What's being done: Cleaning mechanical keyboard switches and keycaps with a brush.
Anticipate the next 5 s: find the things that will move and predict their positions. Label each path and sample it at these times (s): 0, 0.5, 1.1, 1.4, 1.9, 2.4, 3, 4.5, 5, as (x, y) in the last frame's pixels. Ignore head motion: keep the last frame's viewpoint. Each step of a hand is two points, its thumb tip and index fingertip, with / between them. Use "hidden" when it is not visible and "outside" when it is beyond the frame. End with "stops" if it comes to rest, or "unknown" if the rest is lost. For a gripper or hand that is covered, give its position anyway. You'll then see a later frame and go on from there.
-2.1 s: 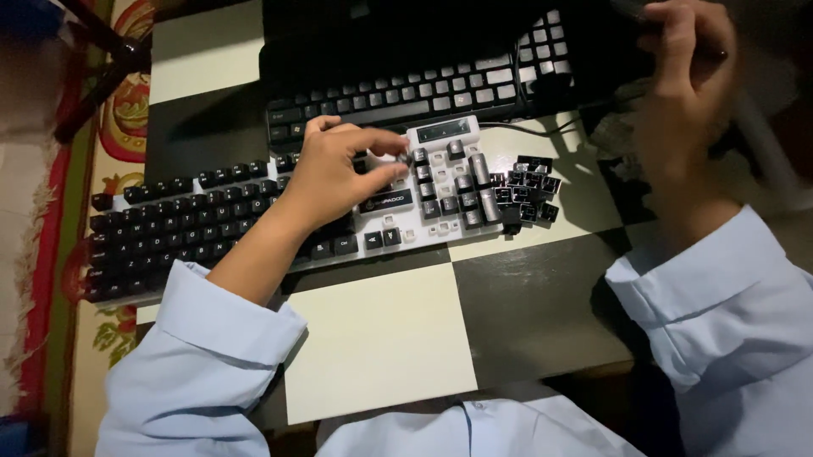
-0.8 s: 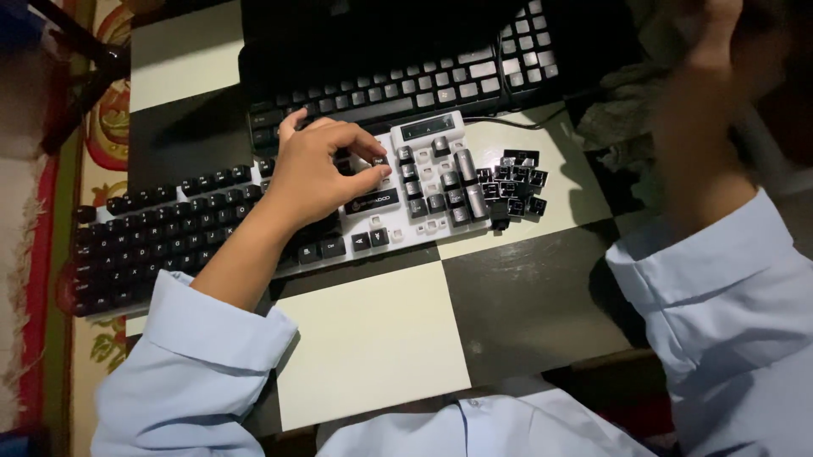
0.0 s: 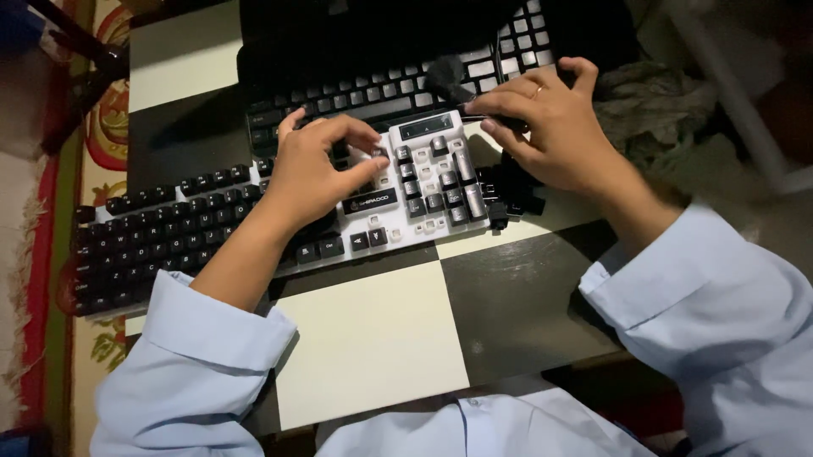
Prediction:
black makeup brush: (489, 108) (551, 60) (562, 52) (563, 50) (566, 61) (569, 64) (585, 78) (445, 178) (445, 171)
black keycap: (379, 152) (346, 113) (377, 158) (379, 159) (383, 162) stops
black keycap: hidden hidden hidden hidden hidden hidden (430, 96) (380, 143) (374, 155)
left hand: (382, 165)/(372, 150) (339, 119)/(338, 106) (380, 168)/(370, 157) (384, 172)/(370, 163) (408, 145)/(397, 112) (527, 219)/(529, 197) (417, 84)/(433, 87) (366, 141)/(376, 130) (361, 145)/(374, 151)
right hand: (487, 123)/(478, 108) (554, 61)/(542, 57) (571, 49)/(557, 47) (570, 47)/(556, 48) (580, 63)/(561, 57) (573, 59)/(561, 59) (604, 48)/(582, 70) (447, 224)/(433, 205) (460, 199)/(450, 180)

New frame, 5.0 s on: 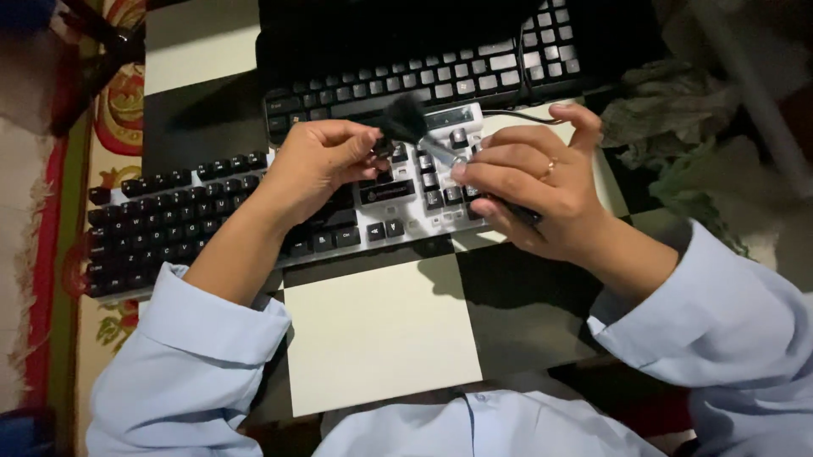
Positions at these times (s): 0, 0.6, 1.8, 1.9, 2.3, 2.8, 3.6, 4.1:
black makeup brush: (457, 165) (448, 172) (454, 180) (443, 187) (449, 180) (475, 162) (501, 155) (501, 156)
black keycap: (382, 145) (381, 149) (385, 150) (380, 149) (386, 147) (374, 127) (379, 150) (382, 154)
left hand: (370, 134)/(383, 139) (374, 141)/(380, 153) (372, 142)/(379, 136) (371, 142)/(376, 137) (375, 144)/(383, 137) (364, 138)/(369, 116) (377, 158)/(371, 148) (382, 158)/(379, 153)
right hand: (472, 195)/(462, 175) (467, 203)/(456, 177) (463, 211)/(450, 192) (459, 204)/(444, 189) (462, 210)/(448, 193) (487, 186)/(473, 171) (512, 167)/(508, 154) (510, 169)/(505, 156)

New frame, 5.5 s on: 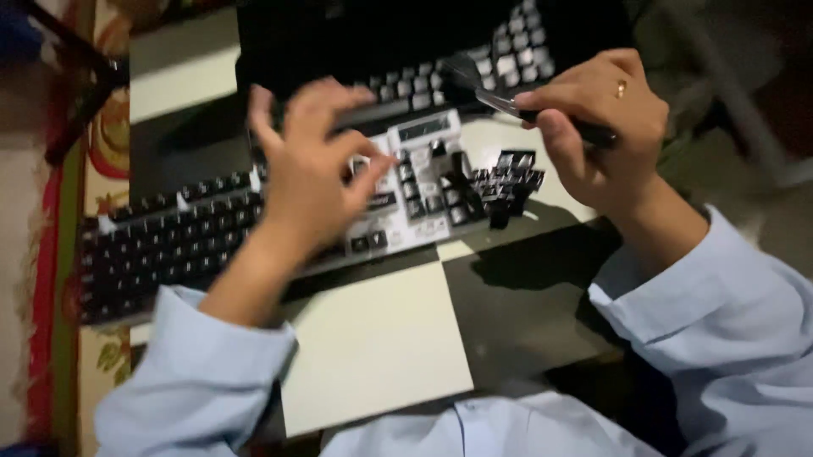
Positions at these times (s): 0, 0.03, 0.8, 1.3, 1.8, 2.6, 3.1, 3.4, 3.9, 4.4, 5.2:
black makeup brush: (527, 110) (534, 105) (569, 70) (562, 74) (561, 76) (593, 98) (541, 124) (529, 124) (530, 119) (537, 112) (528, 115)
black keycap: hidden hidden hidden hidden hidden (468, 152) (445, 117) (439, 119) (437, 122) (435, 100) (444, 107)
left hand: (391, 166)/(369, 162) (410, 174)/(391, 165) (509, 239)/(505, 190) (491, 239)/(498, 202) (499, 242)/(509, 211) (471, 167)/(465, 143) (448, 132)/(447, 108) (433, 136)/(440, 103) (435, 143)/(441, 105) (431, 118)/(446, 74) (432, 111)/(438, 100)
right hand: (537, 108)/(529, 100) (549, 102)/(536, 93) (597, 60)/(572, 67) (588, 62)/(564, 68) (584, 64)/(562, 70) (635, 49)/(604, 80) (550, 88)/(548, 114) (538, 104)/(534, 119) (540, 100)/(539, 113) (550, 93)/(541, 105) (531, 106)/(538, 110)

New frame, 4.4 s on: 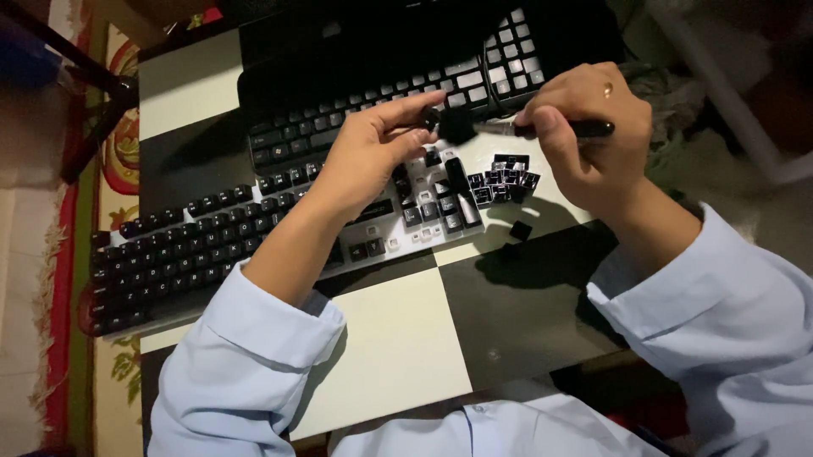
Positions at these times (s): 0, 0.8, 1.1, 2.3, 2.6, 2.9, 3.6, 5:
black makeup brush: (525, 127) (516, 130) (499, 137) (518, 153) (498, 170) (511, 157) (528, 135) (556, 94)
black keycap: (429, 118) (438, 124) (427, 127) (439, 143) (439, 142) (443, 140) (433, 186) (432, 195)
left hand: (426, 136)/(439, 94) (427, 129)/(433, 118) (421, 120)/(432, 115) (431, 137)/(444, 139) (431, 129)/(443, 140) (430, 136)/(440, 134) (431, 198)/(431, 180) (426, 202)/(422, 200)
right hand: (536, 109)/(528, 121) (518, 122)/(526, 125) (505, 147)/(513, 132) (524, 145)/(529, 143) (493, 176)/(505, 168) (515, 158)/(526, 158) (531, 129)/(539, 129) (575, 62)/(568, 88)

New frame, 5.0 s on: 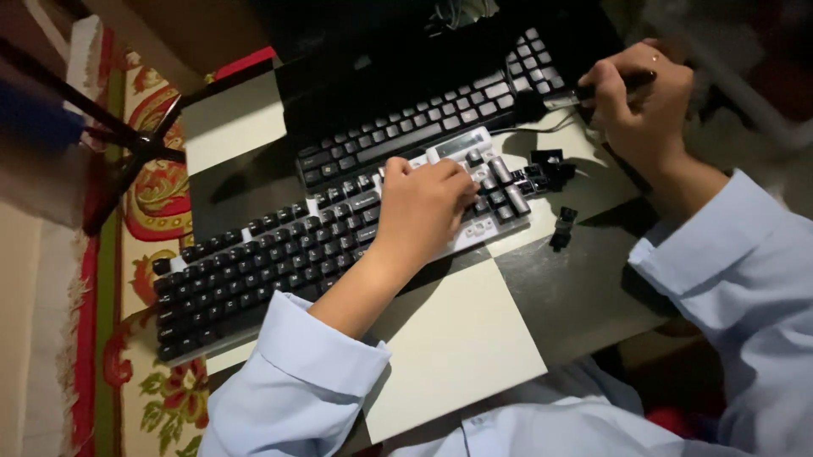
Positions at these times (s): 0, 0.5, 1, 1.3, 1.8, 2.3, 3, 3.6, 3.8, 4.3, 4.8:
black makeup brush: (582, 93) (577, 98) (581, 101) (581, 101) (481, 141) (477, 154) (461, 186) (482, 186) (482, 185) (472, 190) (472, 179)
black keycap: (567, 216) (567, 216) (558, 187) (552, 169) (417, 141) (410, 142) (419, 148) (427, 153) (428, 155) (426, 156) hidden
left hand: (472, 195)/(468, 193) (499, 210)/(474, 201) (556, 243)/(554, 234) (530, 186)/(550, 155) (410, 135)/(419, 118) (404, 137)/(414, 126) (414, 139)/(427, 144) (412, 141)/(428, 144) (414, 142)/(428, 144) (412, 139)/(429, 140) (415, 145)/(429, 143)
right hand: (598, 64)/(591, 87) (598, 75)/(589, 92) (602, 71)/(591, 95) (599, 73)/(587, 91) (509, 138)/(496, 126) (498, 175)/(488, 160) (468, 226)/(469, 211) (477, 203)/(489, 195) (473, 206)/(480, 198) (468, 212)/(472, 199) (469, 201)/(473, 190)

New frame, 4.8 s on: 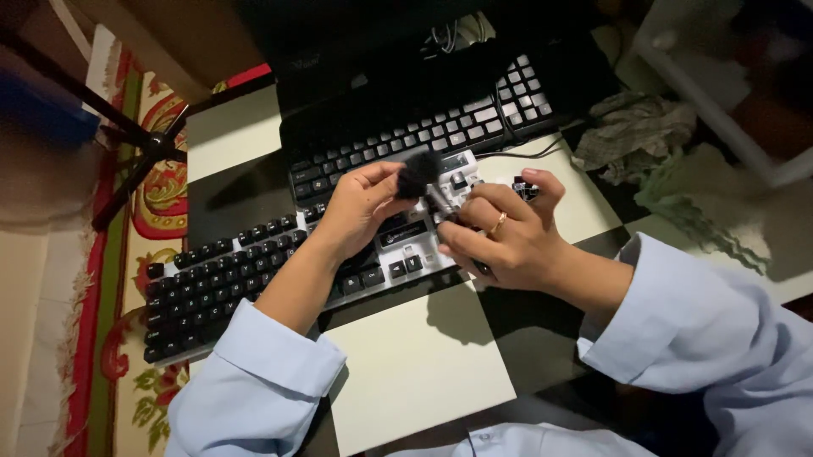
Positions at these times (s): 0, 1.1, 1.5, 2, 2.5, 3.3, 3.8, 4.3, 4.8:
black makeup brush: (448, 216) (452, 238) (455, 237) (465, 236) (486, 193) (614, 63) (617, 71) (608, 79) (599, 84)
black keycap: hidden (421, 184) (422, 180) (425, 182) (410, 167) (391, 155) (399, 173) (411, 209) (412, 208)
left hand: (398, 174)/(414, 171) (405, 179)/(418, 171) (408, 180)/(422, 171) (412, 187)/(427, 176) (396, 168)/(412, 158) (385, 167)/(388, 147) (400, 180)/(397, 158) (408, 217)/(406, 198) (411, 218)/(405, 203)
right hand: (445, 237)/(448, 227) (446, 262)/(453, 252) (450, 266)/(458, 249) (462, 262)/(466, 244) (487, 220)/(487, 209) (654, 59)/(637, 64) (658, 54)/(619, 73) (646, 60)/(609, 84) (634, 65)/(602, 90)

